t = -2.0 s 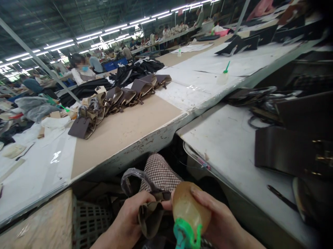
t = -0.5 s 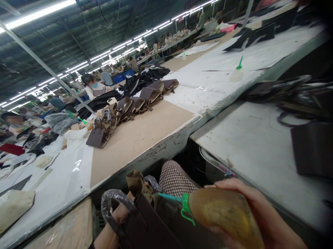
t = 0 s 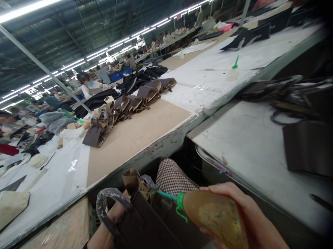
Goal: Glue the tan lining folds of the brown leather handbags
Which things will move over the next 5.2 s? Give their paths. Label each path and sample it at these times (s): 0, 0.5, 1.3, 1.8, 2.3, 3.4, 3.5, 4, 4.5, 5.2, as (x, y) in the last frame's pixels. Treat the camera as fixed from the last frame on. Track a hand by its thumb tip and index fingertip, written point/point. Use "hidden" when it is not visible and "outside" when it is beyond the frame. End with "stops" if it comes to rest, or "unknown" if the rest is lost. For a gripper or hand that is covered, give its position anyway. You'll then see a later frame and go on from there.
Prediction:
amber glue bottle with green nozzle: hidden (233, 187) (215, 171) (219, 181) (226, 193) (235, 189) (236, 188) (225, 184) (228, 195) (229, 202)
brown leather handbag with tan lining: hidden hidden (169, 203) (170, 207) (171, 210) (176, 196) (177, 198) (175, 200) (174, 208) (175, 208)

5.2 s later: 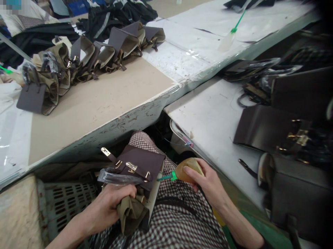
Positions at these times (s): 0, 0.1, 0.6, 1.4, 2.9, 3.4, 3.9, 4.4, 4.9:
amber glue bottle with green nozzle: (188, 171) (188, 173) (187, 193) (195, 199) (162, 193) (210, 170) (248, 182) (224, 181) (188, 172)
brown leather handbag with tan lining: (138, 180) (138, 180) (139, 180) (138, 179) hidden hidden (130, 164) (115, 174) (135, 158)
left hand: (126, 202)/(128, 208) (127, 202)/(128, 208) (130, 200)/(130, 204) (131, 202)/(126, 200) unknown
right hand: (185, 165)/(188, 163) (184, 167)/(186, 165) (183, 187)/(183, 183) (193, 193)/(191, 186) (154, 204)/(169, 163) (212, 170)/(212, 149) (254, 182)/(247, 171) (231, 181)/(221, 165) (193, 160)/(172, 165)

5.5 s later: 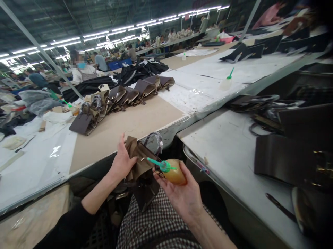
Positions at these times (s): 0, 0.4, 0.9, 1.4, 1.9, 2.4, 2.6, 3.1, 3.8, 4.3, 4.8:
amber glue bottle with green nozzle: (174, 172) (180, 169) (177, 153) (164, 151) (202, 180) (191, 181) (187, 182) (201, 189) (199, 186) (201, 201) (204, 205)
brown leather handbag with tan lining: (144, 173) (146, 183) (155, 182) (156, 189) (142, 196) (143, 202) (143, 202) (144, 203) (148, 195) stops
left hand: (138, 157)/(127, 136) (132, 177)/(147, 171) (147, 176)/(157, 170) (149, 175)/(158, 174) (123, 172)/(132, 168) (128, 171)/(137, 167) (130, 172)/(139, 167) (135, 172)/(144, 168) (145, 168)/(154, 168) (146, 170)/(154, 169) (146, 172)/(155, 172)
right hand: (179, 162)/(173, 161) (186, 161)/(180, 160) (181, 145)/(171, 146) (166, 140)/(160, 145) (201, 178)/(200, 165) (186, 184)/(195, 167) (182, 185)/(192, 167) (197, 191)/(207, 174) (193, 189)/(199, 170) (194, 204)/(196, 186) (198, 206)/(200, 194)

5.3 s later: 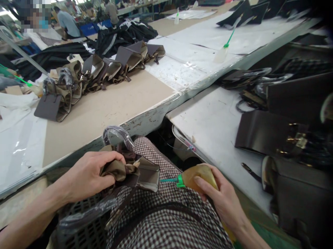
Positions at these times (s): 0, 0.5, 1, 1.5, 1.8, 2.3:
amber glue bottle with green nozzle: (199, 179) (185, 167) (187, 172) (188, 179) (186, 180) (185, 193)
brown leather handbag with tan lining: (130, 181) (133, 181) (132, 183) (132, 188) stops
left hand: (111, 175)/(123, 168) (108, 195)/(124, 185) (105, 203)/(121, 191) (104, 219)/(120, 207) (105, 221)/(122, 208) (106, 217)/(122, 205)
right hand: (196, 175)/(197, 168) (179, 168)/(185, 156) (182, 171)/(187, 162) (184, 174)/(188, 168) (182, 175)/(185, 171) (182, 188)/(181, 188)

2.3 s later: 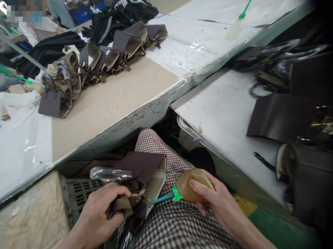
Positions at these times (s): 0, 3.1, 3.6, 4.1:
brown leather handbag with tan lining: (308, 185) (308, 185) outside (293, 162)
left hand: (115, 209)/(129, 198) (247, 129)/(246, 134) outside outside

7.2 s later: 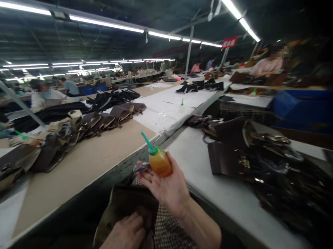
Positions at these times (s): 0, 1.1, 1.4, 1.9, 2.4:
amber glue bottle with green nozzle: (160, 162) (171, 211) (175, 218) (179, 213) hidden
brown leather handbag with tan lining: (129, 214) (136, 226) (139, 222) (140, 216) (117, 242)
left hand: (144, 235)/(144, 229) (146, 238)/(144, 240) (145, 233)/(150, 236) (143, 227)/(146, 225) (109, 208)/(109, 203)
right hand: (166, 155)/(150, 158) (170, 194)/(161, 205) (175, 199)/(168, 204) (178, 197)/(171, 202) unknown

